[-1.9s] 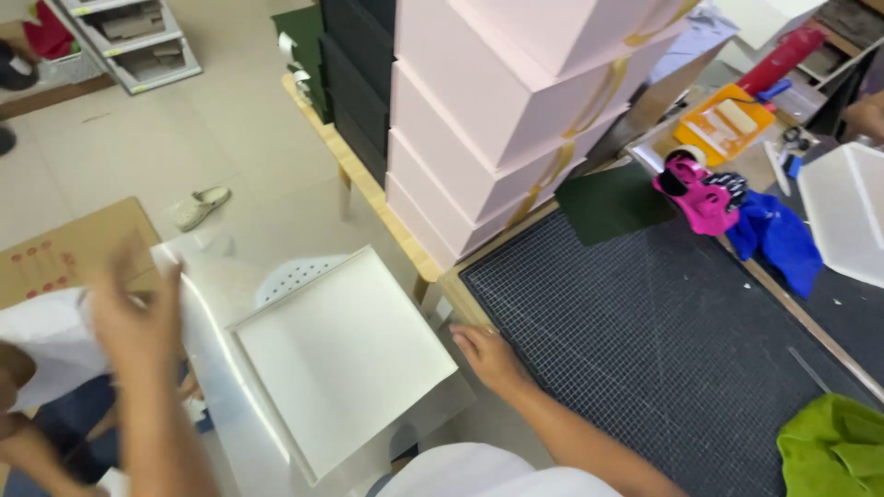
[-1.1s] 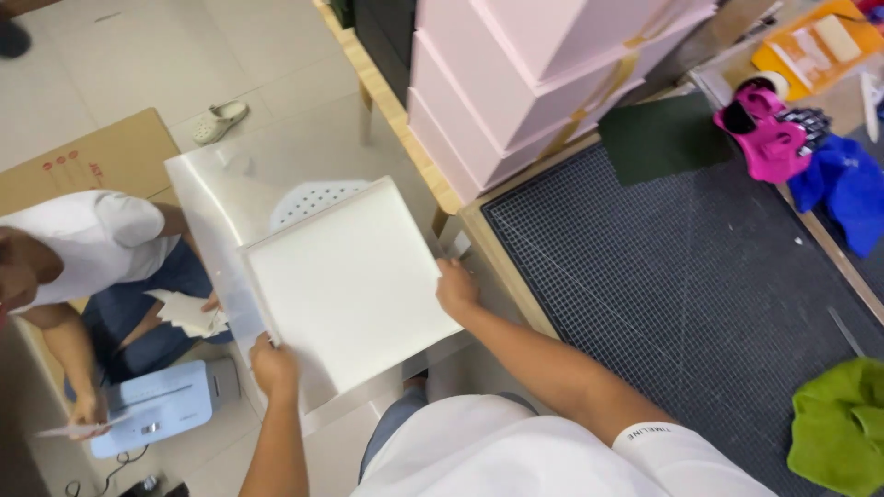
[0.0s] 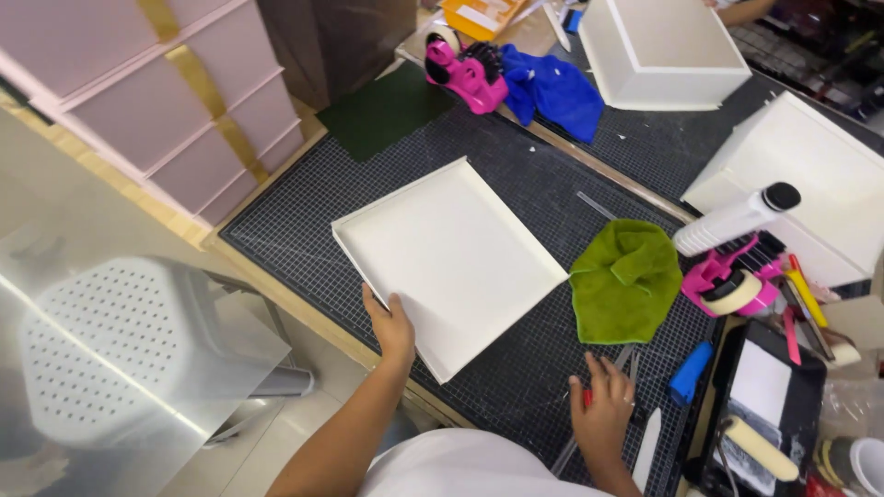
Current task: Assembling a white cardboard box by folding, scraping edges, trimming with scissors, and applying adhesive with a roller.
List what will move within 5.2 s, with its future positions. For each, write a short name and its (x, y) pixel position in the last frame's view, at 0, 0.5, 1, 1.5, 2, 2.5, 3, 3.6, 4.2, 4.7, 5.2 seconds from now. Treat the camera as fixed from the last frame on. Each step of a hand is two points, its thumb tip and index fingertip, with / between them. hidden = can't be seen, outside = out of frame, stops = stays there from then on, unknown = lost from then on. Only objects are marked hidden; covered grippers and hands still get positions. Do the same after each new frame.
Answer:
white cardboard box tray: (449, 265) (461, 239) (454, 230) (452, 229) (453, 229) (453, 225) (453, 230) (447, 234) (449, 229) (396, 260) (433, 262)
red plastic scraper: (587, 398) (587, 398) (604, 394) (606, 394) (552, 295) (544, 267) (490, 305) (449, 338) (564, 366) (564, 381) (529, 330)
left hand: (391, 292)/(362, 284) (524, 345)/(508, 303) (519, 305)/(514, 296) (525, 295)/(519, 289) (526, 299)/(520, 291) (514, 311)/(508, 300) (476, 338)/(470, 327) (500, 294)/(480, 320) (474, 321)/(492, 307) (430, 259)/(433, 254) (505, 326)/(502, 314)
right hand: (575, 376)/(591, 353) (585, 395)/(617, 384) (594, 394)/(608, 396) (603, 404)/(620, 405) (549, 313)/(566, 295) (539, 285)/(551, 268) (492, 321)/(501, 299) (457, 357)/(464, 333) (556, 374)/(584, 360) (554, 389)/(583, 375) (525, 347)/(541, 327)

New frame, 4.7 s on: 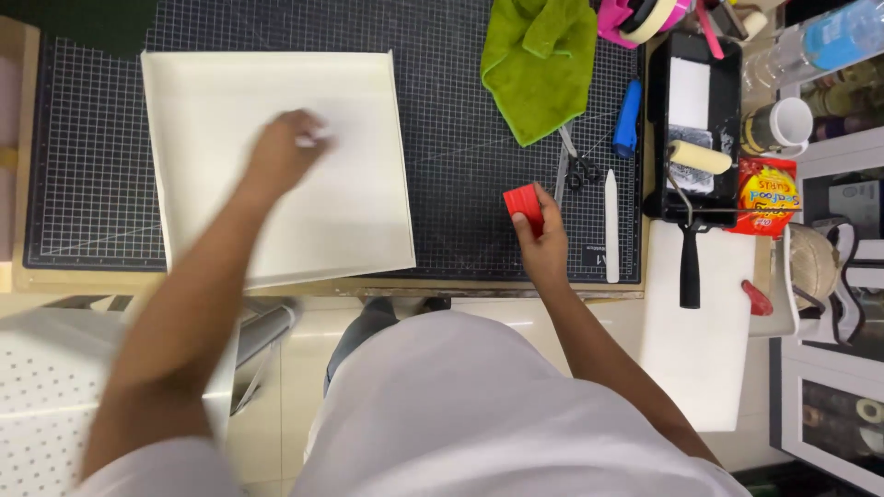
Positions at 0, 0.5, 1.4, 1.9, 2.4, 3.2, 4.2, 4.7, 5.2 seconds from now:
white cardboard box tray: (276, 168) (322, 147) (321, 141) (320, 158) (318, 158) (319, 143) (405, 148) (408, 136) (427, 193)
red plastic scraper: (524, 207) (466, 173) (434, 166) (426, 210) (423, 267) (528, 209) stops
black-handled scissors: (576, 162) (576, 162) (576, 162) (576, 162) (576, 162) (576, 162) (582, 162) (604, 176) (672, 150)
left hand: (315, 147)/(315, 136) (438, 176)/(429, 164) (434, 234)/(424, 218) (432, 239)/(424, 225) (433, 236)/(426, 222) (429, 231)/(456, 232) (559, 43)/(587, 63) outside/(600, 16) (637, 47)/(658, 61)
right hand: (515, 215)/(536, 187) (469, 188)/(475, 159) (444, 183)/(440, 160) (439, 216)/(435, 194) (435, 266)/(427, 249) (586, 215)/(601, 198) (580, 182)/(590, 185) (594, 190)/(607, 199) (653, 179)/(666, 178)

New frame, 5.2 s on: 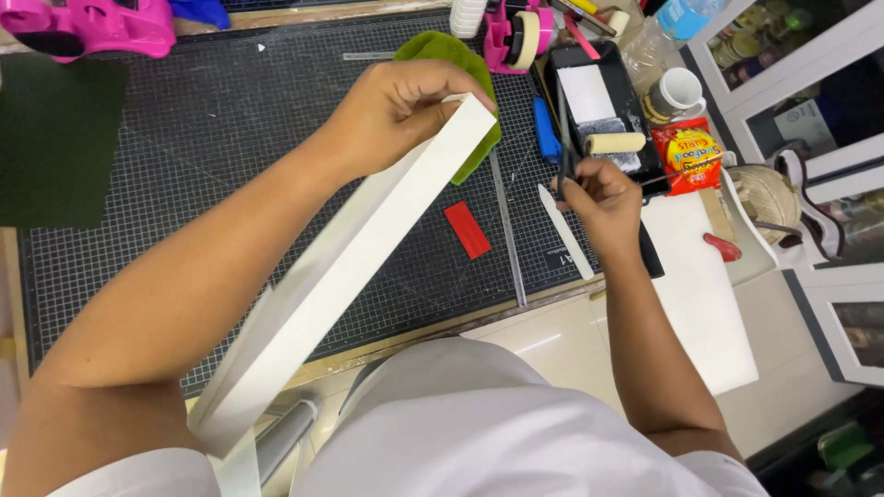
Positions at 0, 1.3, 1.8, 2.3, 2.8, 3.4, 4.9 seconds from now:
white cardboard box tray: (338, 269) (379, 312) (378, 315) (379, 310) (346, 175) (363, 166) (308, 223)
black-handled scissors: (566, 155) (552, 173) (550, 177) (563, 150) (481, 145) (537, 117) (406, 109)
left hand: (468, 104)/(491, 108) (518, 166)/(530, 160) (518, 175)/(525, 167) (506, 165)/(519, 160) unknown
right hand: (563, 183)/(572, 179) (580, 221)/(594, 174) (577, 221)/(595, 188) (572, 188)/(592, 176) (437, 175)/(488, 137) (495, 132)/(525, 103) (396, 141)/(407, 129)

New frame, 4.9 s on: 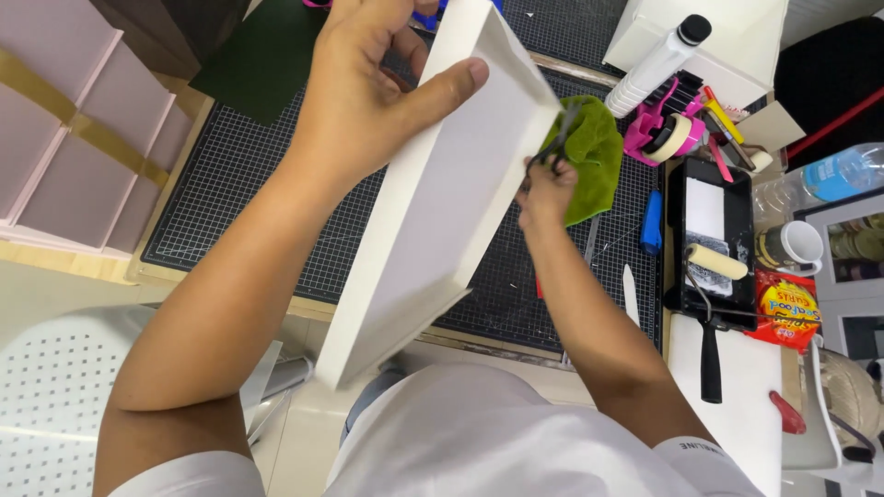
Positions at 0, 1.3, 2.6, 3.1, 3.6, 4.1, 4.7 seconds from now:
white cardboard box tray: (442, 193) (561, 154) (428, 197) (457, 283) (478, 314) (461, 314) (458, 329)
black-handled scissors: (557, 145) (718, 182) (646, 268) (677, 280) (703, 268) (664, 252) (633, 262)
left hand: (475, 68)/(449, 19) (450, 147)/(413, 63) (414, 292)/(414, 251) (546, 311)/(562, 291) (603, 230)/(631, 196) (616, 236)/(628, 234) (615, 245)/(620, 237)
right hand: (533, 168)/(546, 162) (678, 171)/(708, 177) (615, 271)/(623, 278) (657, 295)/(629, 277) (662, 274)/(646, 261) (631, 278)/(652, 277) (644, 305)/(666, 283)

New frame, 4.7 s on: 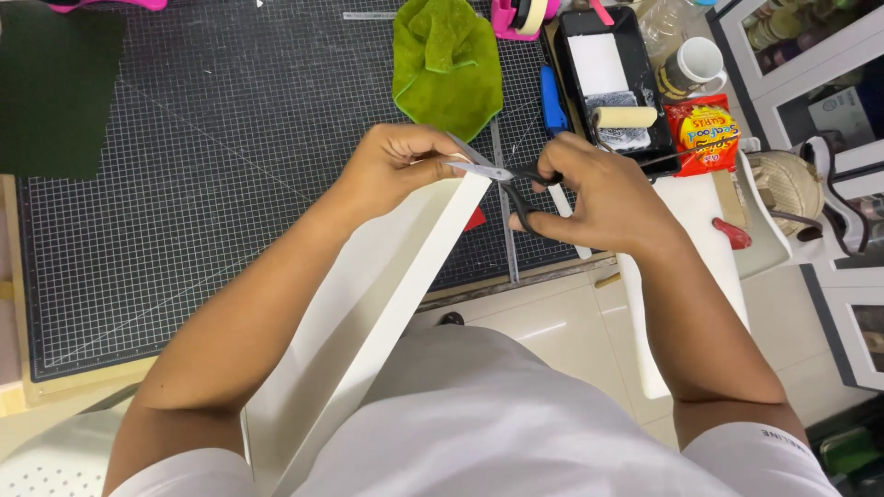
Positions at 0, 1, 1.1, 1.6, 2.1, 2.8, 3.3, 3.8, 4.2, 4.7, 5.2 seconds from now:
white cardboard box tray: (362, 320) (360, 303) (351, 288) (301, 133) (278, 143) (322, 124) (373, 138) (391, 119) (396, 103) (364, 127) (374, 132)
black-handled scissors: (504, 175) (502, 147) (529, 116) (434, 125) (462, 146) (520, 85) (511, 24) (528, 27) (549, 13) (501, 115) (369, 272)
left hand: (474, 167)/(477, 156) (460, 147)/(465, 140) (432, 115)/(440, 107) (322, 34)/outside (351, 94)/(354, 57) (117, 153)/(19, 81) (266, 202)/(208, 142) (277, 218)/(242, 164) (270, 213)/(223, 177) (258, 220)/(235, 203) (283, 247)/(257, 221)
right hand: (532, 215)/(543, 184) (504, 184)/(522, 171) (487, 162)/(511, 141) (383, 146)/(438, 101) (397, 171)/(442, 130) (473, 107)/(507, 61) (486, 37)/(508, 22) (497, 33)/(522, 20) (510, 17)/(541, 7) (460, 137)/(484, 124) (382, 311)/(384, 310)

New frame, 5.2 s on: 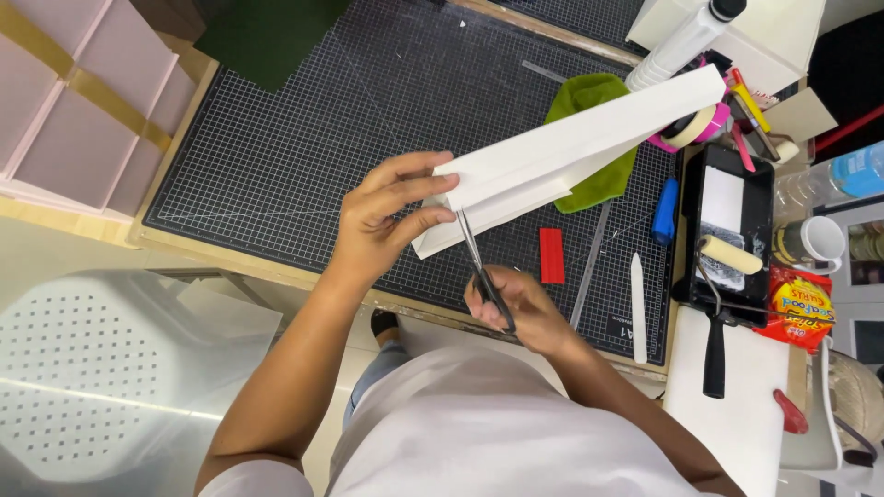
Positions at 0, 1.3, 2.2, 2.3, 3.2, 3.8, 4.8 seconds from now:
white cardboard box tray: (552, 159) (567, 166) (561, 164) (559, 161) (552, 146) (399, 137) (412, 169)
black-handled scissors: (478, 269) (485, 281) (588, 211) (587, 208) (642, 216) (624, 271) (614, 273)
left hand: (455, 211)/(456, 180) (460, 227)/(464, 197) (409, 210)/(422, 204) (394, 210)/(413, 194) (444, 195)/(433, 165) (390, 31)/(387, 28) (554, 239)/(550, 234)
right hand: (477, 306)/(470, 307) (484, 321)/(492, 336) (538, 254)/(531, 222) (540, 253)/(531, 221) (588, 248)/(571, 203) (604, 272)/(610, 299) (592, 281)/(598, 275)

